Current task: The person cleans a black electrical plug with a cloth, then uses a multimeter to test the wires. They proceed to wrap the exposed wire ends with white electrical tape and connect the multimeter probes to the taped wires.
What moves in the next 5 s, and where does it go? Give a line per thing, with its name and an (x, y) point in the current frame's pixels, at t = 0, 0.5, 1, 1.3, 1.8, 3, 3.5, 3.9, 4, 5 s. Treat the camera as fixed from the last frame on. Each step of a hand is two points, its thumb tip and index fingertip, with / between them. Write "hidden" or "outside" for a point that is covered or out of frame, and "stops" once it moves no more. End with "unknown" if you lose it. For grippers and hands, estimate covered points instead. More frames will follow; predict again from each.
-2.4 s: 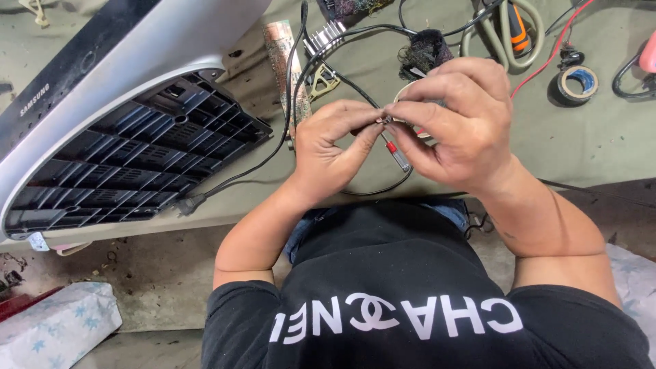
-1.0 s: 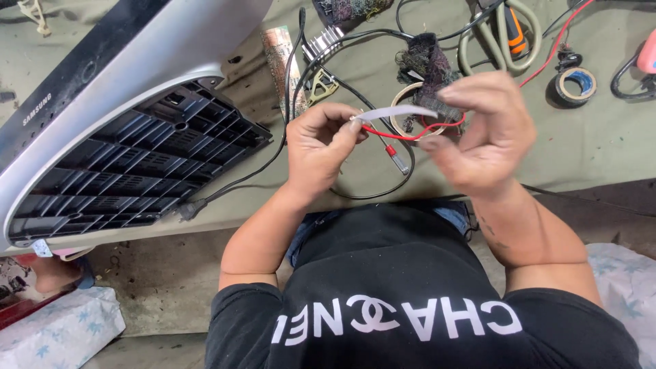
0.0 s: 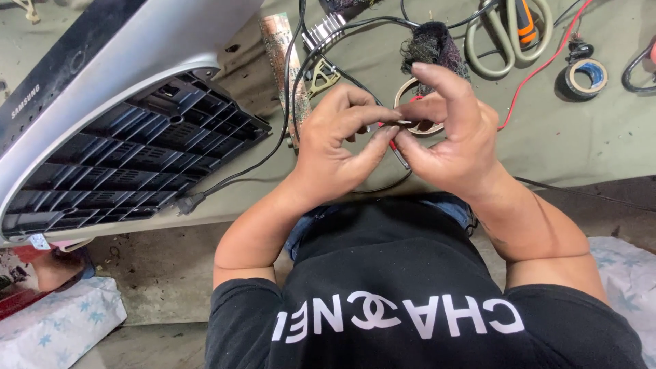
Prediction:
red test lead wire: (394, 125) (399, 109) (407, 114) (406, 115) (405, 116) (402, 99) (415, 110) (418, 107) (417, 109) (433, 101)
translucent white tape strip: (406, 122) (392, 109) (401, 136) (401, 137) (401, 135) (385, 107) (403, 108) (418, 84) (418, 82) (457, 70)
white tape backing strip: hidden hidden hidden hidden hidden hidden (382, 130) (367, 147) (363, 147) (413, 136)
left hand: (392, 125)/(398, 114) (386, 110)/(383, 114) (396, 133)/(395, 133) (398, 136)/(394, 135) (398, 134)/(394, 134) (378, 120)/(385, 124) (357, 141)/(366, 145) (337, 173)/(342, 175) (333, 173)/(337, 176) (354, 106)/(361, 105)
right hand: (403, 125)/(418, 72) (407, 132)/(411, 107) (409, 130)/(405, 128) (409, 133)/(405, 131) (407, 133)/(407, 133) (393, 118)/(390, 121) (421, 96)/(424, 98) (448, 58)/(449, 54) (450, 54)/(451, 51) (489, 47)/(473, 47)

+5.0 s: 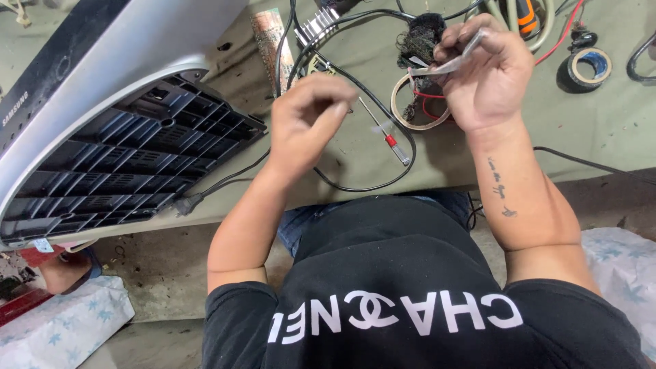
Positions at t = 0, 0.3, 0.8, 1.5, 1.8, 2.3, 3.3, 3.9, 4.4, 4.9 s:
red test lead wire: (428, 96) (431, 105) (431, 96) (431, 98) (431, 116) (414, 115) (427, 116) (465, 86) (398, 108) (386, 92)
translucent white tape strip: (453, 64) (461, 72) (466, 67) (477, 74) (479, 88) (445, 81) (382, 80) (385, 89) (380, 87) (338, 50)
white tape backing strip: (407, 134) (421, 130) (435, 131) (475, 124) (454, 142) (460, 117) (400, 106) (399, 110) (392, 106) (391, 161)
left hand: (345, 104)/(353, 104) (401, 91)/(410, 71) (429, 98)/(432, 83) (439, 102)/(433, 93) (420, 106)/(424, 100) (402, 117)/(404, 102) (397, 113)/(394, 102) (396, 112)/(396, 107) (388, 108)/(392, 103) (328, 68)/(332, 65)
right hand: (486, 38)/(469, 39) (488, 44)/(469, 45) (498, 44)/(475, 45) (512, 49)/(484, 51) (521, 54)/(492, 54) (491, 66)/(490, 46) (408, 103)/(409, 103) (409, 105)/(406, 114) (400, 105)/(399, 107) (393, 157)/(397, 156)

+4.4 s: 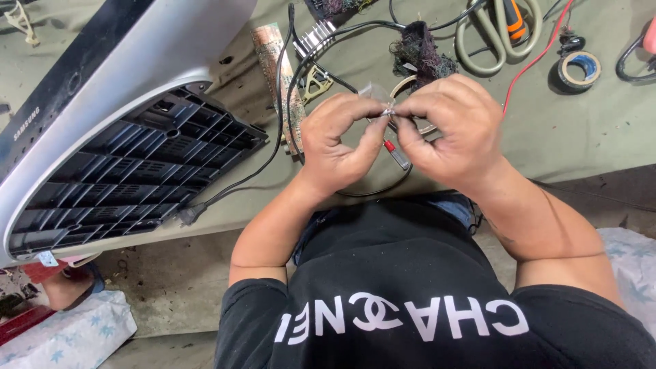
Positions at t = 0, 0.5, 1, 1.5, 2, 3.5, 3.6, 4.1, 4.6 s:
red test lead wire: (395, 113) (382, 98) (411, 104) (406, 112) (397, 119) (415, 95) (410, 102) (422, 100) (404, 101)
translucent white tape strip: (376, 94) (336, 60) (376, 92) (387, 96) (390, 108) (400, 116) (396, 111) (404, 113) (381, 105)
white tape backing strip: (388, 112) (390, 164) (400, 180) stops
left hand: (385, 113)/(389, 109) (326, 78)/(330, 75) (363, 107)/(374, 98) (373, 116)/(385, 112) (383, 119)/(398, 112) (386, 100)/(390, 101) (383, 101)/(389, 102) (398, 114)/(400, 101) (368, 86)/(370, 79)
right hand: (396, 110)/(395, 112) (391, 160)/(395, 159) (416, 99)/(418, 86) (401, 82)/(401, 79) (393, 105)/(389, 92) (412, 143)/(406, 141) (410, 133)/(400, 134) (401, 141)/(399, 128) (399, 129)/(392, 118)

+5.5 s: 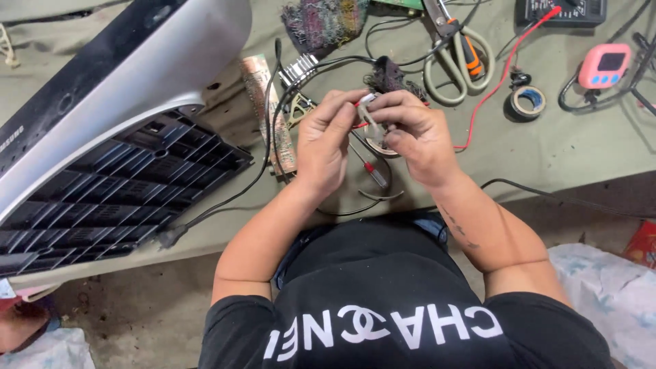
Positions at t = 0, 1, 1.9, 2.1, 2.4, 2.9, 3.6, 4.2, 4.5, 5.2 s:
red test lead wire: (361, 124) (373, 123) (362, 122) (399, 119) (376, 136) (402, 121) (381, 128) (388, 123) (400, 114) (372, 131)
translucent white tape strip: (369, 115) (374, 112) (382, 115) (380, 115) (382, 115) (390, 122) (391, 122) (392, 122) (391, 120) (390, 133)
left hand: (352, 102)/(363, 87) (353, 102)/(357, 99) (368, 114)/(366, 122) (365, 111)/(367, 111) (370, 119)/(372, 120) (383, 128)/(381, 125) (388, 131)/(390, 121) (385, 125)/(390, 119) (383, 117)/(385, 114) (383, 132)/(390, 127)
right hand: (383, 137)/(369, 118) (385, 137)/(389, 127) (402, 130)/(386, 132) (388, 141)/(390, 125) (398, 132)/(420, 102) (406, 124)/(418, 111) (394, 118)/(402, 117) (396, 118)/(401, 119) (397, 127)/(404, 132) (399, 122)/(405, 117)

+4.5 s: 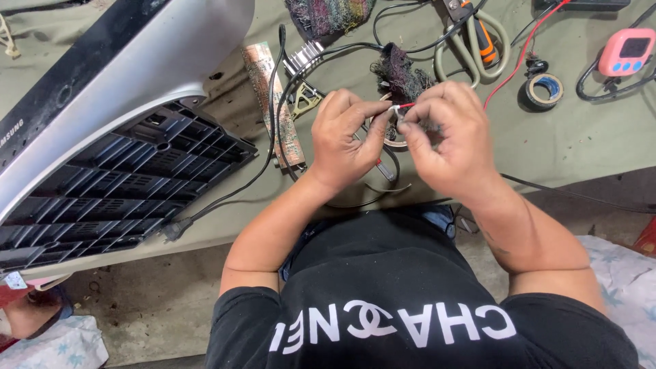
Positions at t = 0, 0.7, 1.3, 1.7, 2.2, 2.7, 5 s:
red test lead wire: (406, 106) (376, 123) (400, 120) (405, 118) (400, 121) (412, 115) (397, 97)
translucent white tape strip: (397, 112) (395, 125) (398, 137) (402, 135) (408, 140) (407, 143) (363, 108)
left hand: (387, 109)/(390, 105) (388, 124)/(395, 119) (394, 144)/(388, 141) (398, 143)/(399, 136) (403, 144)/(404, 136) (404, 146)/(402, 138) (356, 109)/(356, 108)
right hand: (402, 119)/(410, 124) (404, 113)/(411, 109) (397, 123)/(420, 112) (423, 113)/(424, 112) (406, 142)/(421, 109) (402, 148)/(406, 131) (447, 40)/(434, 38)

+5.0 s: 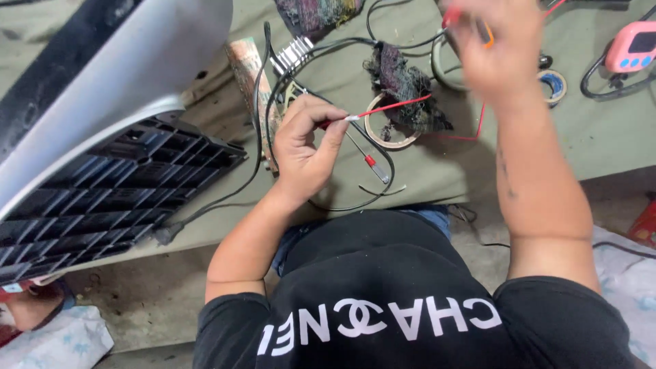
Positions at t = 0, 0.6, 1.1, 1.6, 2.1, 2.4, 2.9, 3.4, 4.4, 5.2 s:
red test lead wire: (390, 107) (371, 132) (353, 148) (360, 147) (363, 151) (392, 130) (373, 153) (379, 153) (349, 150) (345, 152)
translucent white tape strip: (353, 118) (368, 147) (368, 142) (369, 144) (372, 148) (369, 143) (369, 140) (369, 132) (321, 114) (317, 114)
red multimeter probe handle: (451, 17) (390, 137) (389, 139) (391, 142) (394, 143) (392, 139) (387, 138) (389, 125) (335, 106) (332, 107)
left hand: (345, 119)/(345, 118) (359, 148)/(359, 146) (357, 144)/(360, 142) (359, 145)/(359, 141) (363, 146)/(363, 141) (358, 144)/(361, 141) (358, 137)/(360, 134) (362, 128)/(360, 124) (319, 117)/(320, 115) (313, 117)/(319, 107)
right hand: (445, 38)/(432, 36) (412, 121)/(393, 121) (418, 123)/(398, 123) (431, 121)/(400, 126) (413, 132)/(402, 123) (413, 123)/(403, 125) (431, 121)/(399, 124) (409, 115)/(401, 114) (352, 94)/(340, 96) (346, 101)/(342, 103)

